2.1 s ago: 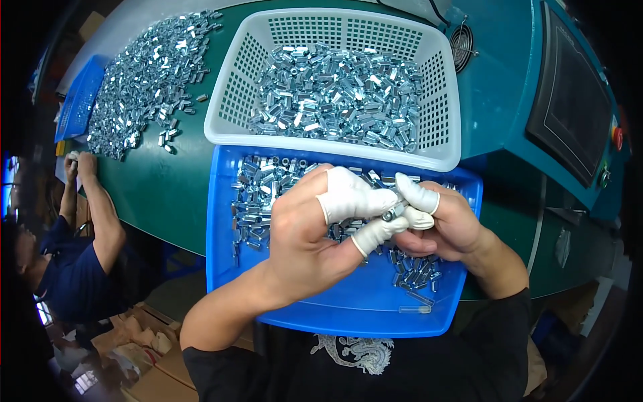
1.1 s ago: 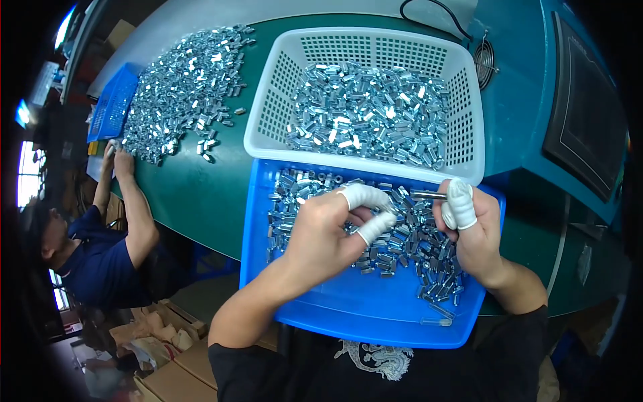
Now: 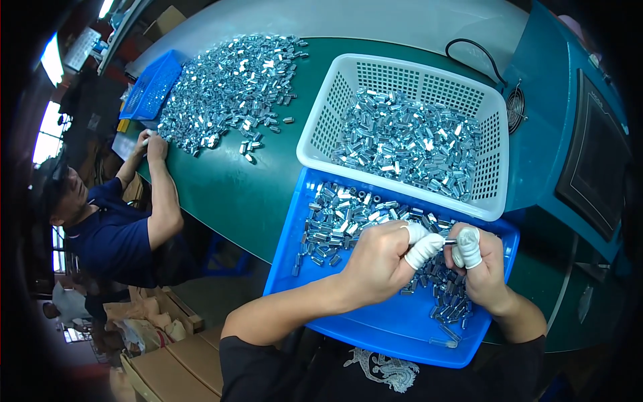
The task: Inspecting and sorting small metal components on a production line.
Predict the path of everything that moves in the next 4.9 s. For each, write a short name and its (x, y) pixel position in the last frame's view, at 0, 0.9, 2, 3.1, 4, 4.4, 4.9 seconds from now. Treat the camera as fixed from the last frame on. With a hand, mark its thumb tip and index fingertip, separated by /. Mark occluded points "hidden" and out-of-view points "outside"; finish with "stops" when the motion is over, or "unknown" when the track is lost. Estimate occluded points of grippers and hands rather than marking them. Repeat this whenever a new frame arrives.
steel gauge pins: (451, 241) (457, 220) (447, 227) (441, 239) (453, 235) (458, 225) (453, 247)
silver hex coupling nut: hidden hidden (428, 231) (426, 241) (442, 240) (444, 226) (443, 247)
left hand: (433, 249)/(427, 243) (400, 187)/(399, 165) (428, 244)/(432, 224) (419, 251)/(426, 237) (429, 246)/(438, 237) (445, 249)/(439, 210) (446, 257)/(448, 235)
right hand: (464, 232)/(452, 262) (476, 201)/(455, 234) (467, 220)/(451, 240) (452, 230)/(450, 262) (462, 225)/(442, 243) (469, 208)/(449, 245) (458, 218)/(437, 263)

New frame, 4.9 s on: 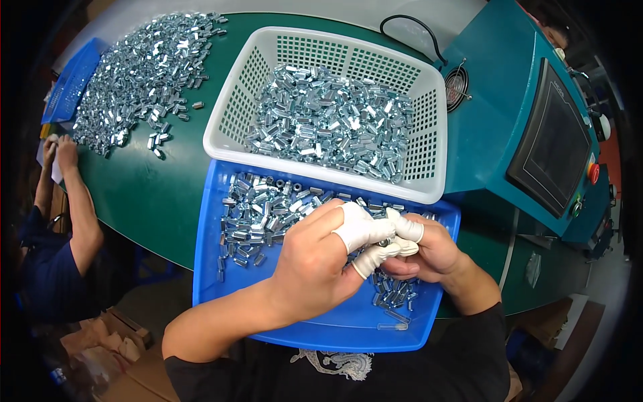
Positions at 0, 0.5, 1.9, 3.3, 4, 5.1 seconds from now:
steel gauge pins: (394, 236) (398, 203) (389, 224) (393, 209) (383, 211) (384, 216)
silver hex coupling nut: hidden hidden hidden hidden (348, 206) (374, 221)
left hand: (388, 249)/(390, 227) (330, 179)/(332, 154) (380, 243)/(382, 214) (336, 219)/(325, 208) (345, 218)/(348, 199) (371, 233)/(370, 217)
right hand: (398, 204)/(378, 255) (421, 186)/(390, 213) (402, 212)/(387, 247) (414, 188)/(383, 215) (407, 200)/(385, 218) (399, 202)/(386, 243)

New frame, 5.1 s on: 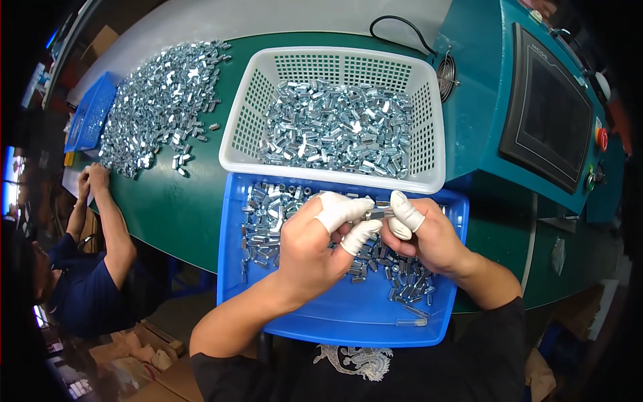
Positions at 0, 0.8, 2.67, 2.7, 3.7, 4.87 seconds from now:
steel gauge pins: (384, 209) (398, 190) (373, 221) (371, 221) (389, 219) (389, 206)
silver hex coupling nut: hidden hidden (357, 225) (356, 224) (377, 219) hidden
left hand: (372, 226)/(368, 210) (311, 168)/(309, 147) (358, 232)/(356, 220) (359, 233)/(356, 222) (374, 225)/(373, 230) (328, 242)/(317, 230)
right hand: (396, 194)/(389, 235) (419, 170)/(411, 218) (383, 210)/(386, 240) (381, 211)/(386, 241) (404, 212)/(396, 237) (412, 188)/(386, 207)

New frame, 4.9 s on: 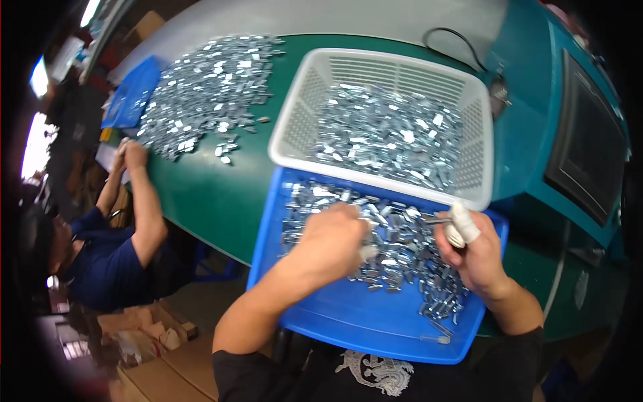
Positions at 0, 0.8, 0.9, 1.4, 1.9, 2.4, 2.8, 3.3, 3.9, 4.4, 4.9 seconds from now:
steel gauge pins: (438, 220) (442, 233) (439, 238) (447, 234) (465, 205) (459, 209) (440, 217) (439, 219) (428, 215) (438, 226) (442, 229)
silver hex coupling nut: hidden hidden hidden hidden hidden hidden hidden hidden (404, 216) (419, 229) (424, 237)
left hand: (371, 248)/(362, 235) (428, 251)/(427, 232) (432, 254)/(431, 236) (429, 237)/(418, 234) (391, 184)/(384, 161) (395, 250)/(398, 239) (380, 266)/(378, 250) (369, 257)/(369, 242) (403, 228)/(405, 209) (422, 238)/(419, 222) (425, 244)/(424, 230)
right hand: (462, 205)/(435, 220) (453, 225)/(443, 249) (452, 226)/(442, 250) (465, 221)/(445, 241) (483, 197)/(462, 216) (478, 197)/(457, 222) (461, 207)/(444, 228) (458, 209)/(442, 236) (449, 209)/(440, 242) (454, 215)/(447, 243) (458, 213)/(445, 236)

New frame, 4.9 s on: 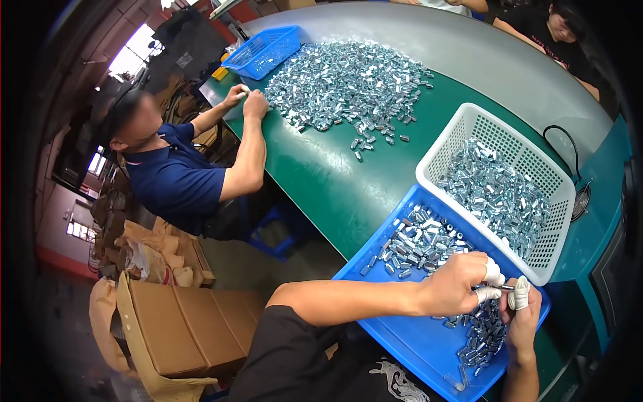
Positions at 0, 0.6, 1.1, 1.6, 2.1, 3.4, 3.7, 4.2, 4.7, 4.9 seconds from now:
silver hex coupling nut: (496, 286) (500, 287) (504, 288) (504, 261) hidden hidden hidden hidden hidden hidden
silver hex coupling nut: hidden hidden hidden hidden hidden (490, 279) (491, 283) (493, 284) (498, 281) (507, 283)
left hand: (494, 293)/(499, 281) (497, 295)/(504, 284) (501, 298)/(509, 281) (499, 262)/(503, 245) (463, 287)/(464, 271) (487, 288)/(489, 277) (485, 291)/(492, 281) (488, 291)/(497, 283) (499, 297)/(512, 268) (500, 298)/(510, 272)
right hand: (524, 279)/(506, 294) (520, 281)/(501, 292) (518, 272)/(495, 303) (527, 270)/(503, 286) (529, 270)/(508, 289) (513, 284)/(500, 302) (515, 280)/(497, 305) (512, 279)/(495, 300) (520, 271)/(500, 306) (523, 270)/(500, 302)

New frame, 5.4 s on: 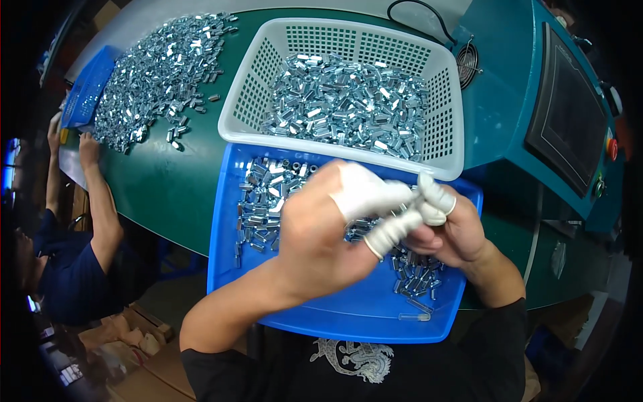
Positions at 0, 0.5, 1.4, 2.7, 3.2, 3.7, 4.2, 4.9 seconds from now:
steel gauge pins: (416, 199) (417, 178) (425, 177) (387, 209) (402, 187) stops
silver hex coupling nut: hidden hidden (386, 186) (361, 211) hidden hidden hidden hidden
left hand: (405, 217)/(407, 190) (359, 203)/(349, 195) (389, 196)/(385, 179) (365, 210)/(359, 213) (321, 149)/(314, 130) (371, 211)/(371, 197) (371, 223)/(372, 201) (364, 193)/(377, 171)
right hand: (428, 170)/(425, 234) (442, 157)/(429, 212) (449, 165)/(428, 182) (400, 203)/(400, 223) (426, 176)/(411, 215) (422, 180)/(409, 212) (426, 176)/(413, 207) (426, 176)/(409, 209)

